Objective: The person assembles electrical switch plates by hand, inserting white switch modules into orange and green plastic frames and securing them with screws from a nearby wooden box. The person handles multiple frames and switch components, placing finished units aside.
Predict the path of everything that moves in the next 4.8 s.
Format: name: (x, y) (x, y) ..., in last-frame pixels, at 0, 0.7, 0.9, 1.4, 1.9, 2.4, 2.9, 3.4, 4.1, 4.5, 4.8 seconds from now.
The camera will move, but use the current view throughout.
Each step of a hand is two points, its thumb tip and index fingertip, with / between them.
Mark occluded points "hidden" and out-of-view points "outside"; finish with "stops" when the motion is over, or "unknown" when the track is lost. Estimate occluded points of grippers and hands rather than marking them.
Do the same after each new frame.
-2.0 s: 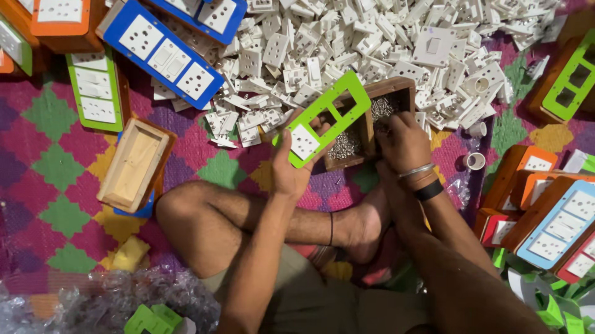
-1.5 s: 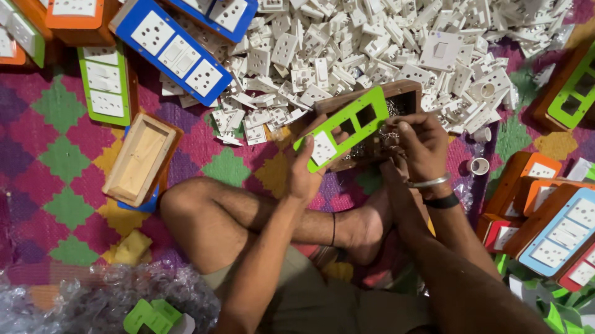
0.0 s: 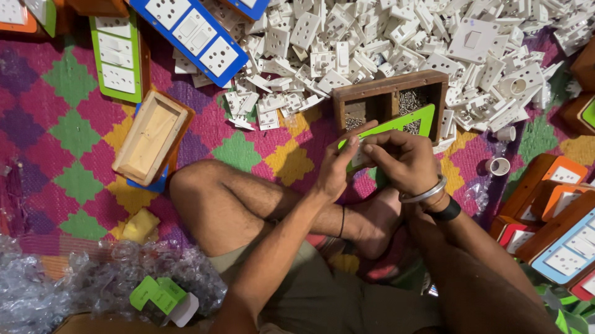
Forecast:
green switch plate with white socket: (388, 133) (387, 134) (389, 134) (381, 120) (414, 122) (389, 98) (352, 78) (346, 79) (369, 90) (366, 88) (364, 89)
left hand: (354, 138)/(373, 125) (354, 144)/(374, 127) (358, 145)/(375, 127) (324, 124)/(352, 104) (363, 156)/(389, 144) (348, 144)/(347, 117) (326, 131)/(317, 108) (328, 126)/(321, 108) (345, 135)/(337, 114) stops
right hand: (371, 149)/(367, 144) (367, 149)/(372, 143) (369, 147)/(376, 143) (397, 130)/(391, 131) (430, 118)/(424, 123) (391, 108)/(391, 109) (381, 127)/(385, 125) (358, 140)/(358, 138) (366, 128)/(363, 128) (362, 128)/(362, 128) (360, 126)/(363, 124)

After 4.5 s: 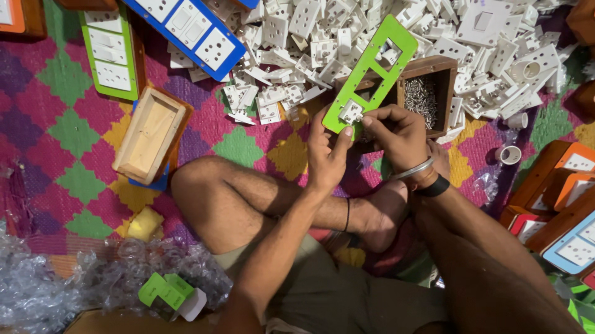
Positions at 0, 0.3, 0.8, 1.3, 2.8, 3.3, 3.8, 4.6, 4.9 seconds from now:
green switch plate with white socket: (371, 78) (368, 79) (367, 84) (356, 88) (343, 90) (348, 85) (321, 77) (384, 98) (388, 100)
left hand: (349, 128)/(339, 106) (348, 129)/(337, 108) (350, 133)/(338, 111) (338, 135)/(328, 116) (329, 136)/(320, 118) (335, 131)/(324, 113) (313, 124)/(302, 106) (350, 151)/(349, 120) (353, 151)/(351, 121)
right hand: (367, 120)/(366, 120) (365, 119)/(368, 117) (359, 124)/(369, 120) (352, 126)/(363, 114) (348, 169)/(347, 151) (350, 166)/(351, 149) (349, 142)/(348, 137) (365, 131)/(363, 125) (370, 134)/(369, 128)

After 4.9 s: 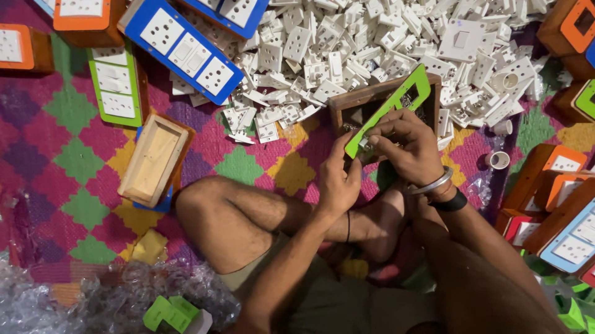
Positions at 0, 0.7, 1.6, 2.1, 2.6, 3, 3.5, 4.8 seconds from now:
green switch plate with white socket: (388, 108) (385, 110) (386, 108) (389, 114) (402, 121) (334, 134) (334, 127) (361, 131)
left hand: (358, 157)/(355, 129) (356, 159)/(355, 129) (362, 159)/(358, 130) (360, 161)/(359, 134) (360, 166)/(371, 142) (341, 153)/(311, 111) (342, 149)/(312, 106) (334, 160)/(330, 113)
right hand: (374, 140)/(372, 135) (368, 139)/(371, 133) (368, 133)/(376, 132) (379, 134)/(390, 129) (409, 127)/(405, 127) (397, 114)/(399, 110) (390, 63)/(399, 48) (353, 139)/(346, 124)

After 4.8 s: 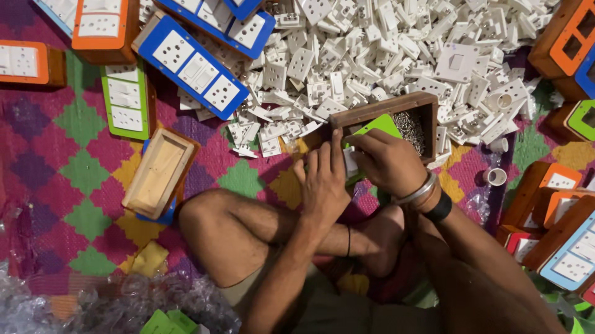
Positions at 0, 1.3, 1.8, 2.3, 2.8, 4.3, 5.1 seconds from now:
white switch module: hidden hidden (430, 91) (368, 158) (377, 153) (367, 157) (352, 150)
left hand: (337, 175)/(334, 130) (354, 166)/(330, 129) (356, 170)/(331, 129) (353, 172)/(332, 132) (352, 174)/(334, 133) (347, 184)/(345, 139) (356, 167)/(329, 131)
right hand: (355, 154)/(349, 140) (380, 62)/(396, 47) (439, 98)/(438, 99) (377, 168)/(383, 160) (393, 159)/(390, 153) (367, 169)/(377, 161) (408, 141)/(412, 138)

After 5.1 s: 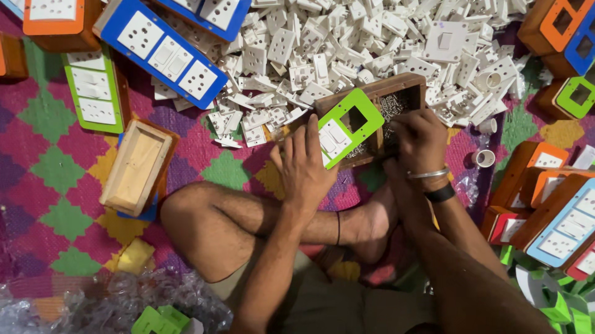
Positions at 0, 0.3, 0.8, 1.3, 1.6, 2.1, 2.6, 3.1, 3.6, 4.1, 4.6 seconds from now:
green switch plate with white socket: (339, 131) (347, 134) (351, 137) (352, 135) (353, 134) (353, 134) (340, 125) (337, 129) (349, 131) (353, 134) (354, 134)
white switch module: (328, 142) (337, 145) (341, 147) (342, 145) (342, 145) (342, 146) (329, 137) (327, 140) (339, 143) (343, 143) (344, 145)
white switch module: (337, 135) (345, 137) (349, 140) (350, 137) (350, 137) (349, 138) (337, 129) (335, 132) (347, 135) (351, 137) (352, 137)
left hand: (341, 152)/(312, 115) (340, 159)/(320, 118) (344, 161)/(325, 121) (343, 156)/(327, 122) (348, 158)/(324, 118) (350, 163)/(324, 120) (343, 152)/(308, 112) (341, 151)/(307, 114) (332, 164)/(320, 118) (335, 163)/(326, 121) (333, 163)/(328, 121)
right hand: (395, 123)/(398, 120) (391, 144)/(395, 136) (369, 152)/(362, 146) (366, 151)/(372, 154) (366, 150)/(368, 155) (361, 150)/(359, 162) (374, 134)/(373, 142) (389, 121)/(390, 118) (365, 160)/(360, 154) (359, 158)/(354, 155) (358, 156)/(360, 157)

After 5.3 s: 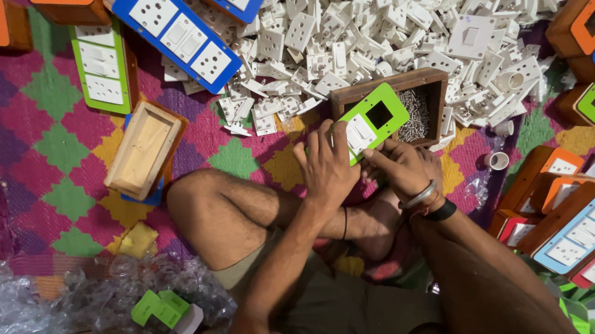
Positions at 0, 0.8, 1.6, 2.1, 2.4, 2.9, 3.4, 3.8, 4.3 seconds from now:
green switch plate with white socket: (364, 127) (365, 128) (368, 129) (370, 130) (372, 131) (371, 127) (362, 125) (366, 127) (377, 134)
white switch module: (354, 138) (353, 139) (357, 140) (359, 140) (360, 141) (360, 139) (350, 136) (356, 138) (365, 145)
white switch module: (363, 130) (361, 131) (365, 132) (367, 133) (368, 134) (368, 131) (359, 129) (364, 131) (375, 138)
right hand: (369, 154)/(365, 156) (381, 164)/(377, 157) (376, 161)/(372, 154) (375, 157)/(368, 151) (370, 154)/(371, 153) (372, 150)/(375, 165) (359, 149)/(360, 152) (366, 149)/(362, 157) (370, 158)/(376, 172)

